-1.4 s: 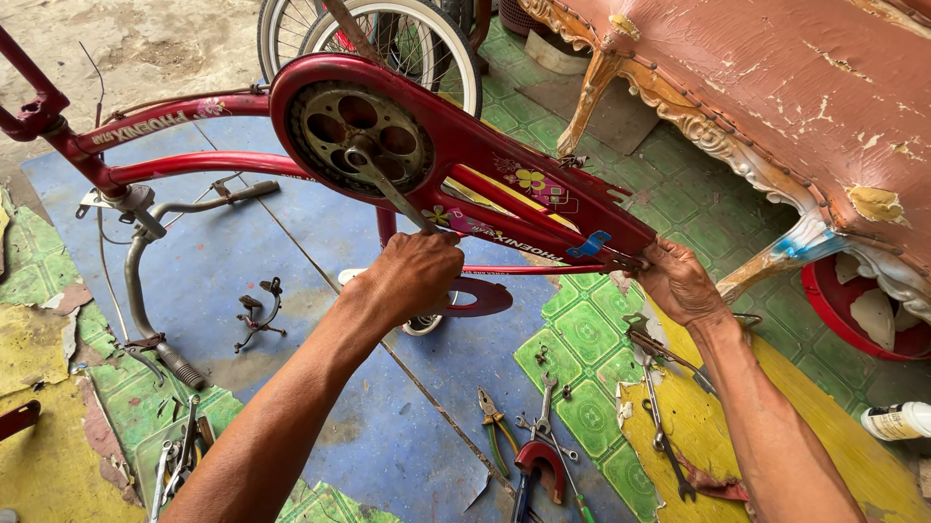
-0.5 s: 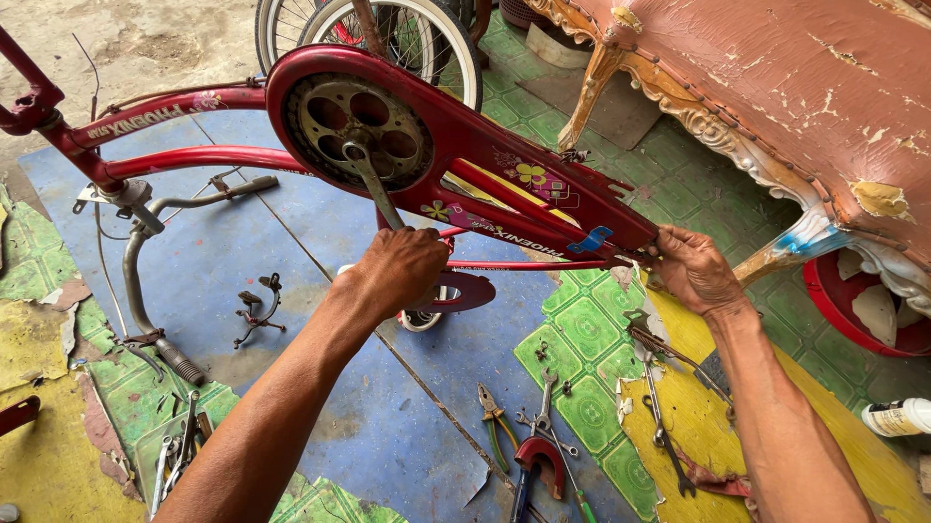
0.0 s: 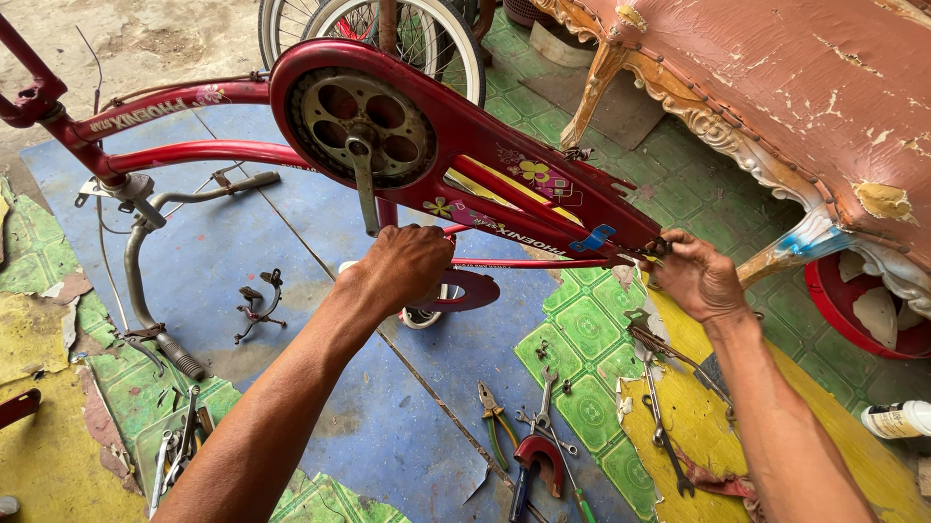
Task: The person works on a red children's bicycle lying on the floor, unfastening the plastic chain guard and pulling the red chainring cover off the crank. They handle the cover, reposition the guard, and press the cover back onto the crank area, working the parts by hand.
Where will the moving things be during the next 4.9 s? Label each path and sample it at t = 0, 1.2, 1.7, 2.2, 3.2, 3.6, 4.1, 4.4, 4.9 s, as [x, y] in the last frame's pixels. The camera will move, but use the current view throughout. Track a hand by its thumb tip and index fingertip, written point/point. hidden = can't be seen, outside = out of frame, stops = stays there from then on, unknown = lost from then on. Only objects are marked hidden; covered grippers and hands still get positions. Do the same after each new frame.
round red chainring cover: [457, 292] [423, 256] [425, 279] [467, 293] [416, 247] [352, 237] [348, 224] [343, 211] [347, 196]
dirty pink rag: [723, 487] [723, 487] outside outside hidden hidden hidden hidden hidden
left hand: [423, 281]/[426, 271] [396, 249]/[395, 239] [404, 271]/[419, 258] [441, 291]/[441, 282] [356, 246]/[368, 238] [307, 239]/[311, 238] [304, 230]/[312, 217] [295, 213]/[299, 202] [295, 208]/[300, 199]
right hand: [675, 242]/[666, 232] [679, 243]/[672, 236] [746, 507]/[771, 489] outside [433, 285]/[436, 289] [394, 254]/[402, 252] [391, 234]/[390, 227] [393, 225]/[400, 223] [407, 214]/[417, 204]

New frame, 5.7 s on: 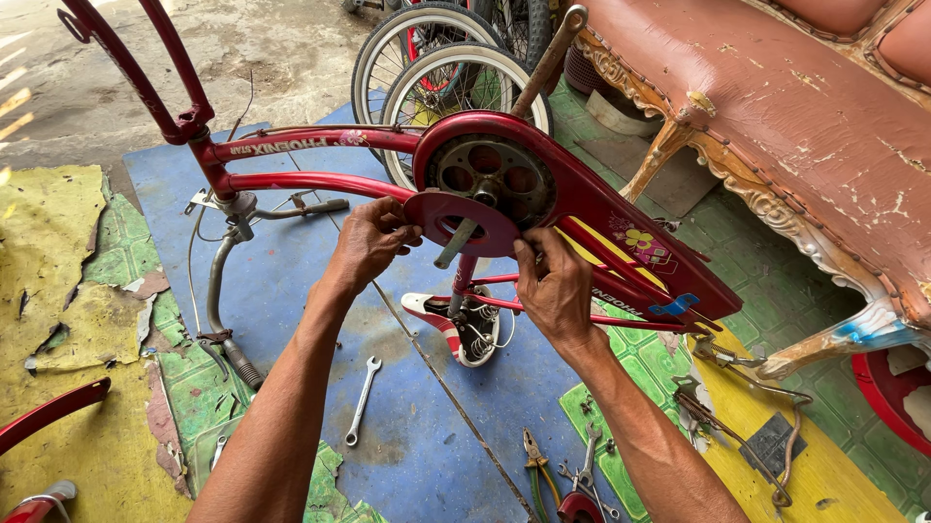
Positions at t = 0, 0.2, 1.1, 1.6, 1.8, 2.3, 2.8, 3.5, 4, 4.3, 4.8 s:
round red chainring cover: [461, 224] [473, 218] [479, 207] [492, 198] [492, 194] [485, 186] [487, 188] [493, 189] stops
left hand: [419, 227]/[416, 220] [427, 227]/[428, 222] [424, 204]/[422, 201] [431, 193]/[431, 192] [432, 190]/[431, 186] [426, 181]/[424, 184] [424, 185]/[422, 186] [432, 190]/[429, 190] stops
right hand: [519, 243]/[524, 245] [531, 229]/[538, 232] [542, 235]/[543, 227] [551, 228]/[555, 223] [554, 219]/[558, 215] [551, 217]/[557, 209] [549, 218]/[555, 214] [559, 221]/[564, 219] [561, 215]/[564, 216] [559, 219]/[563, 217] [551, 237]/[556, 237]

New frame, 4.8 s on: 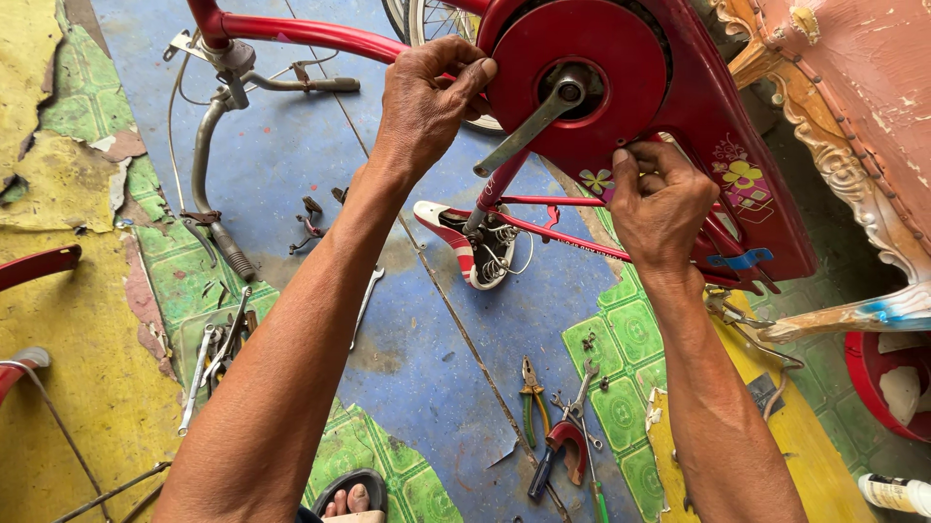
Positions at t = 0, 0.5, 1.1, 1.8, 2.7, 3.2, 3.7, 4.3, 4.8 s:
left hand: [492, 65]/[493, 66] [489, 63]/[489, 65] [534, 67]/[485, 70] [532, 74]/[488, 71] [530, 68]/[488, 66] [527, 68]/[489, 70] [522, 65]/[482, 70] stops
right hand: [622, 152]/[627, 153] [626, 142]/[626, 151] [626, 140]/[623, 150] [623, 143]/[623, 149] [628, 134]/[630, 143] [621, 142]/[631, 145] [613, 142]/[620, 143] [556, 196]/[610, 147] [589, 179]/[602, 146]

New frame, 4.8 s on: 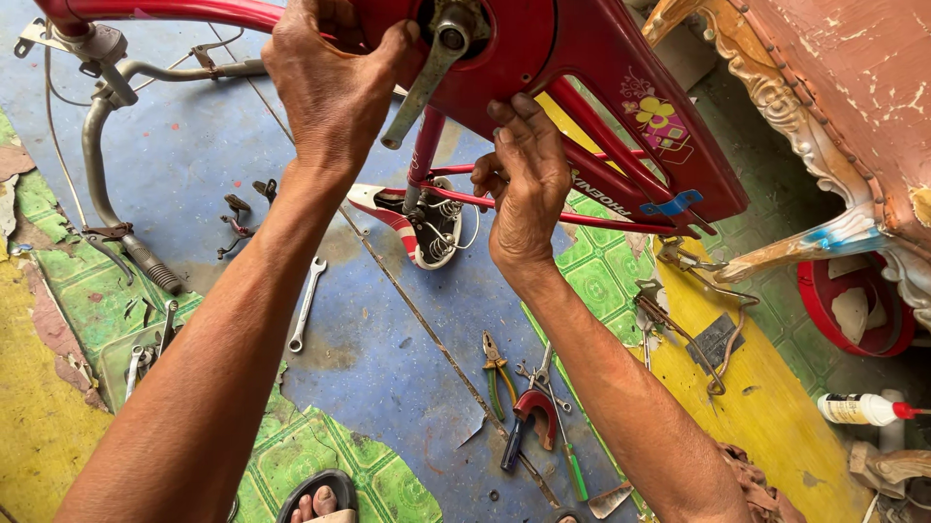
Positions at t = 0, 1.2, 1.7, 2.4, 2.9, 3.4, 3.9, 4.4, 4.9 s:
round red chainring cover: [460, 26] hidden hidden [453, 22] [455, 18] [454, 17] [456, 15] [459, 15] [441, 16]
red chain guard with flower stickers: [585, 70] [606, 90] [614, 123] [614, 123] [576, 73] [570, 79] [571, 72] [577, 72] [561, 72]
right hand: [504, 134]/[515, 97] [509, 139]/[512, 113] [532, 308]/[536, 302] [542, 222]/[543, 197] [517, 144]/[546, 85] [475, 155]/[523, 91] [490, 148]/[518, 97] [501, 142]/[519, 94] [474, 165]/[510, 99]

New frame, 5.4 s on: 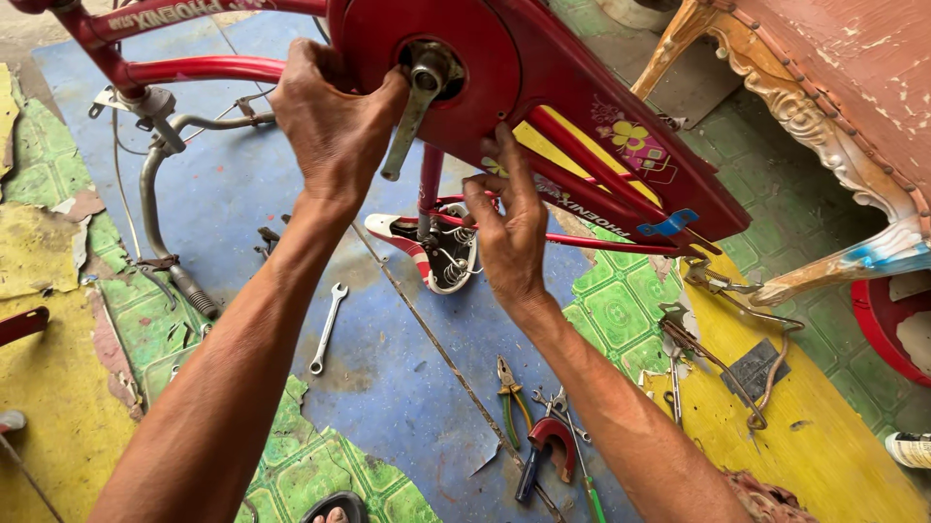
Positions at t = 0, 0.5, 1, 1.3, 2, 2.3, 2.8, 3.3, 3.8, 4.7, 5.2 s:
round red chainring cover: [431, 62] [435, 60] [443, 58] [441, 58] [453, 58] [458, 58] [463, 55] [463, 54] [463, 53] [451, 51] [451, 57]
red chain guard with flower stickers: [556, 102] [566, 100] [578, 97] [580, 98] [590, 96] [593, 94] [608, 81] [623, 91] [618, 90] [613, 88] [610, 91]
left hand: [393, 65]/[347, 68] [398, 64]/[348, 68] [400, 59]/[350, 66] [403, 64]/[356, 65] [364, 68]/[364, 65] [369, 67]/[347, 41] [369, 71]/[380, 57] [371, 87]/[378, 53] [372, 83]/[384, 90] [373, 79]/[398, 99] [384, 93]/[394, 106]
right hand: [468, 189]/[501, 126] [474, 181]/[499, 126] [477, 182]/[503, 127] [483, 182]/[502, 127] [492, 178]/[506, 129] [492, 179]/[508, 130] [494, 140]/[555, 39] [506, 139]/[548, 47] [500, 136]/[536, 48] [481, 65]/outside [483, 69]/outside

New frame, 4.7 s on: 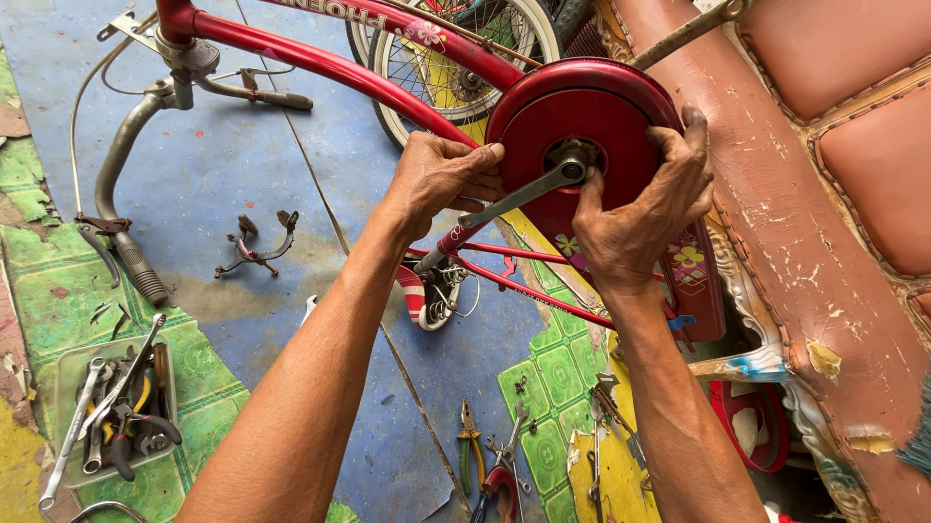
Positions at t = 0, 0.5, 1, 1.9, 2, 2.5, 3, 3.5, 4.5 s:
left hand: [499, 147]/[499, 166] [501, 161]/[494, 171] [507, 162]/[502, 164] [508, 173]/[493, 179] [507, 172]/[493, 180] [506, 170]/[490, 179] [509, 166]/[489, 179] [514, 146]/[497, 175] [555, 147]/[514, 132]
right hand: [595, 172]/[653, 130] [594, 174]/[650, 126] [605, 174]/[653, 123] [599, 155]/[643, 114] [599, 155]/[645, 113] [598, 154]/[636, 111] [596, 151]/[633, 108] [594, 149]/[625, 101] [594, 155]/[666, 116]

